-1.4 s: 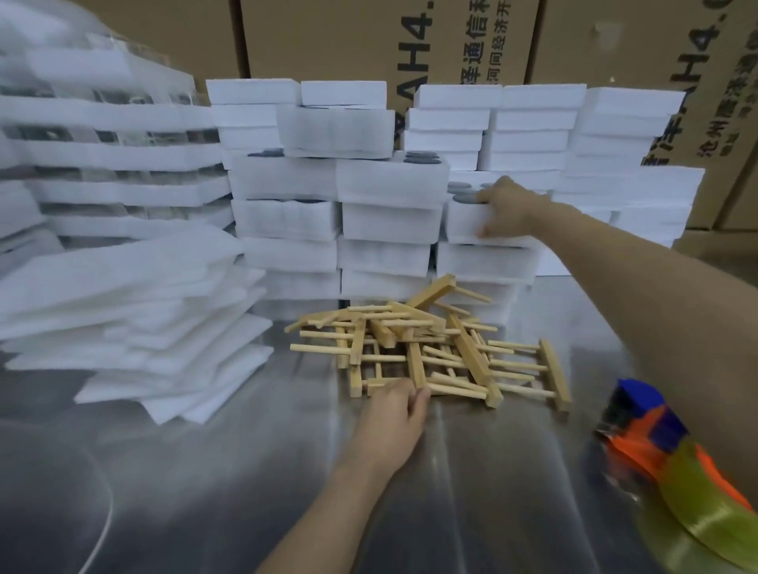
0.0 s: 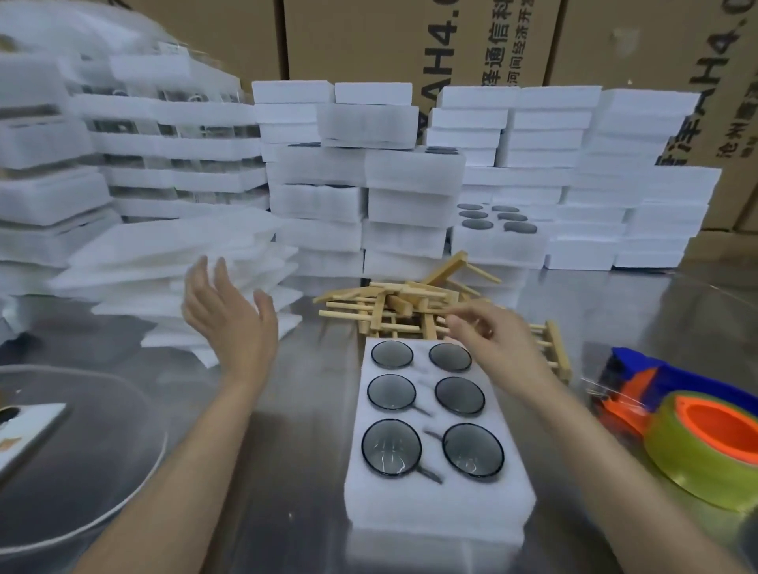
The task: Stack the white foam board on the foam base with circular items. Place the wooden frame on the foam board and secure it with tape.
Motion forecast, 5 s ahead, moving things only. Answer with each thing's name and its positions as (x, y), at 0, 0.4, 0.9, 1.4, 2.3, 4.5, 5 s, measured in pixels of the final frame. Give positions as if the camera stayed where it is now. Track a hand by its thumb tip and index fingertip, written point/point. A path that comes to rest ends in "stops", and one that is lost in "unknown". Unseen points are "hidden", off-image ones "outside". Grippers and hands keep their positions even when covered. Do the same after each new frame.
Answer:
white foam base with six round glass cups: (434, 436) (434, 436) (434, 436) (443, 464) (445, 500) hidden hidden
thin white foam board: (166, 240) (164, 235) (172, 239) (430, 350) (435, 406) hidden hidden
pile of wooden peg frames: (420, 310) (420, 310) (420, 310) (420, 310) (420, 310) (477, 334) (515, 353)
left hand: (256, 295)/(221, 264) (244, 236)/(215, 229) (205, 235)/(191, 224) (404, 336)/(401, 314) (393, 377)/(391, 352) unknown
right hand: (444, 319)/(437, 319) (441, 383)/(466, 329) (450, 389)/(464, 329) (465, 365)/(456, 351) (467, 357)/(458, 366) (411, 346)/(422, 325) (462, 369)/(485, 348)

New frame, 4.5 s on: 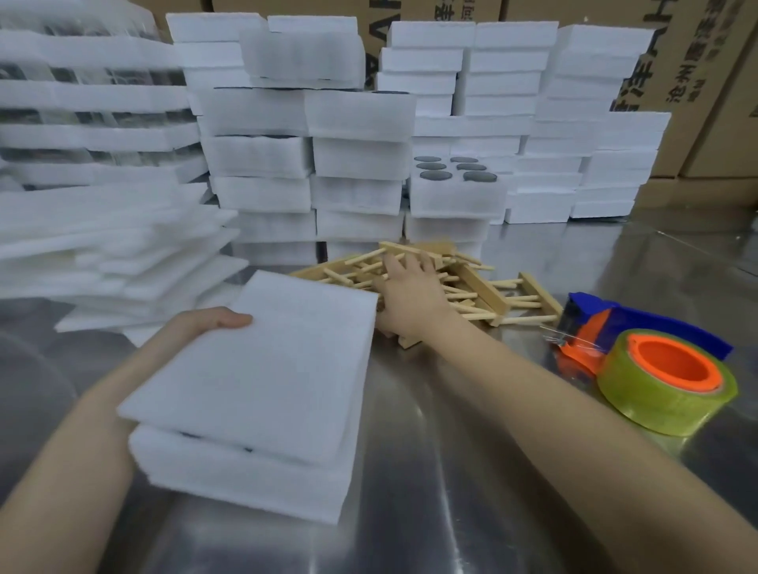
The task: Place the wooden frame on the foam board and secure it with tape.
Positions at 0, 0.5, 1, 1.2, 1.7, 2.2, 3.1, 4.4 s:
white foam base with six round glass cups: hidden hidden (323, 385) (341, 378) (342, 382) (341, 380) (346, 386) (352, 393)
thin white foam board: hidden hidden (324, 314) (341, 305) (331, 305) (329, 304) (333, 322) (339, 328)
wooden frame with three pegs: hidden hidden hidden hidden hidden (396, 193) (327, 325) (329, 325)
pile of wooden peg frames: (436, 290) (476, 307) (491, 308) (501, 307) stops
right hand: (369, 308)/(381, 286) (422, 327)/(446, 305) (465, 322)/(459, 313) (471, 332)/(440, 323) (419, 274)/(411, 279) (412, 220)/(408, 215) (362, 386)/(356, 284) (372, 372)/(367, 302)

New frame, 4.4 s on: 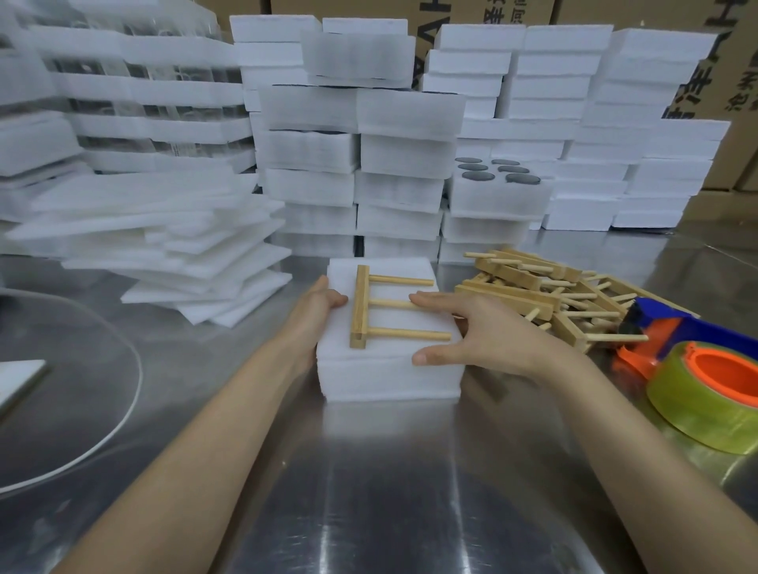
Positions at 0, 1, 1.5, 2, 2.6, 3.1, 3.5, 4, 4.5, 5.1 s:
white foam base with six round glass cups: (390, 379) hidden hidden hidden (458, 372) stops
thin white foam board: (387, 312) hidden hidden hidden (442, 314) stops
wooden frame with three pegs: (385, 305) (451, 299) stops
blue and orange tape dispenser with tape roll: (701, 372) (701, 372) hidden hidden (577, 219) (492, 248) (528, 246) (534, 260) stops

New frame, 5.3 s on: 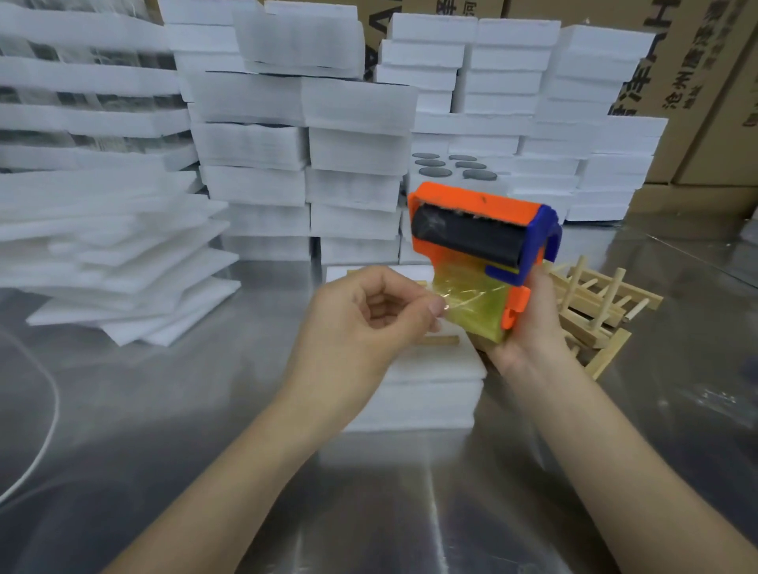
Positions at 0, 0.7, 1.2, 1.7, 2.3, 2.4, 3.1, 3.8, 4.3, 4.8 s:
wooden frame with three pegs: (434, 340) (434, 340) (434, 340) (434, 340) (377, 309) stops
blue and orange tape dispenser with tape roll: (486, 254) (492, 259) (474, 250) (523, 243) (562, 238) (563, 235) (520, 219) (475, 242) (481, 242) (528, 227)
left hand: (441, 302)/(437, 309) (440, 316)/(455, 323) (381, 276)/(395, 290) (257, 248)/(250, 248) (311, 274)/(317, 286) (322, 279)/(324, 290) (297, 275)/(296, 280) (313, 287)/(312, 292) (313, 278)/(309, 288) (296, 249)/(300, 269)
right hand: (491, 250)/(474, 245) (512, 243)/(499, 231) (502, 236)/(522, 204) (557, 222)/(575, 199) (580, 222)/(583, 210) (577, 225)/(572, 215) (508, 258)/(501, 250) (479, 264)/(470, 253) (486, 263)/(479, 252) (539, 227)/(534, 212)

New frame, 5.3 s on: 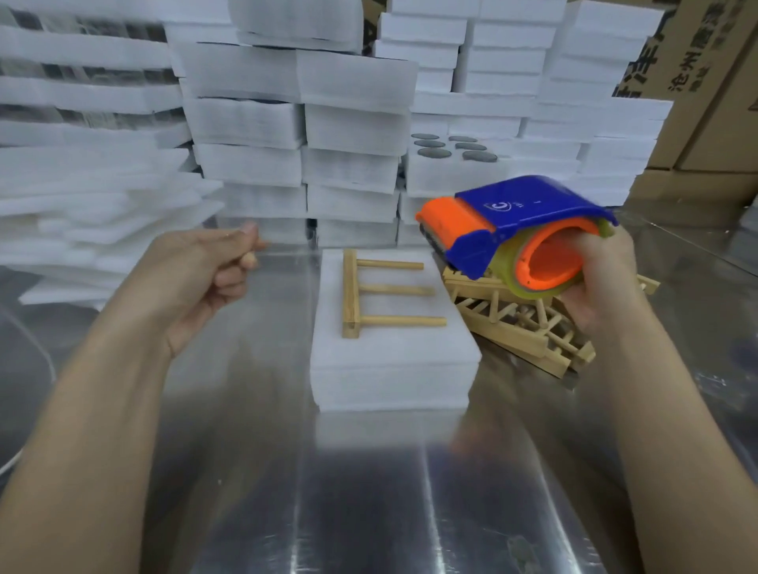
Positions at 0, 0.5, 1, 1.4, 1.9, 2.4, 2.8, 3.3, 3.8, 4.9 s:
wooden frame with three pegs: (379, 291) (379, 291) (379, 291) (379, 291) (379, 291) (379, 291) (379, 291) (379, 291) (395, 297) (378, 293)
blue and orange tape dispenser with tape roll: (521, 233) (520, 234) (511, 236) (508, 238) (501, 245) (499, 258) (495, 265) (495, 268) (498, 264) (582, 270)
left hand: (254, 221)/(262, 242) (279, 227)/(277, 247) (266, 237)/(270, 241) (253, 246)/(256, 227) (258, 247)/(271, 255) (271, 290)/(279, 288) (299, 312)/(303, 337) (313, 323)/(313, 305) (382, 260)/(382, 267) (480, 261)/(468, 289)
right hand: (543, 225)/(558, 193) (549, 208)/(569, 185) (539, 213)/(560, 193) (541, 208)/(561, 190) (525, 224)/(547, 204) (523, 247)/(543, 218) (521, 254)/(540, 227) (521, 256)/(542, 230) (527, 261)/(538, 222) (609, 256)/(635, 217)

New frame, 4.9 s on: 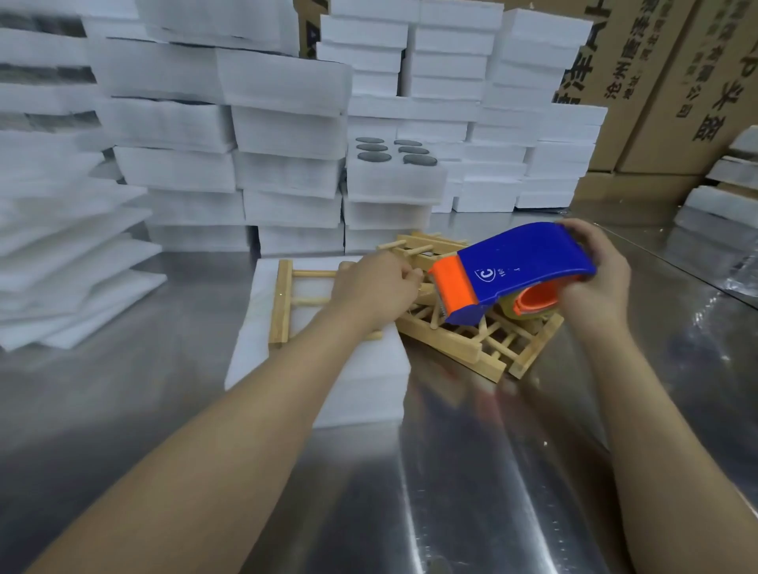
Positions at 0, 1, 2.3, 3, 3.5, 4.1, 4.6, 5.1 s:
white foam base with six round glass cups: (355, 399) (355, 399) (355, 399) (355, 399) (271, 390) (301, 398) (294, 394) (289, 394)
wooden frame with three pegs: (308, 303) (308, 303) (308, 303) (308, 303) (296, 297) (256, 302) stops
blue and orange tape dispenser with tape roll: (512, 272) (596, 237) (526, 273) stops
left hand: (414, 266)/(404, 295) (419, 277)/(421, 283) (418, 245)/(421, 282) (397, 215)/(368, 178) (382, 397)/(387, 405) (284, 269)/(293, 272) (256, 305)/(241, 282) (257, 306)/(268, 290)
right hand: (538, 257)/(558, 219) (629, 253)/(668, 218) (457, 269)/(458, 243) (417, 305)/(432, 293) (408, 316)/(405, 314) (394, 324)/(384, 312) (403, 316)/(408, 311) (402, 325)/(398, 255)

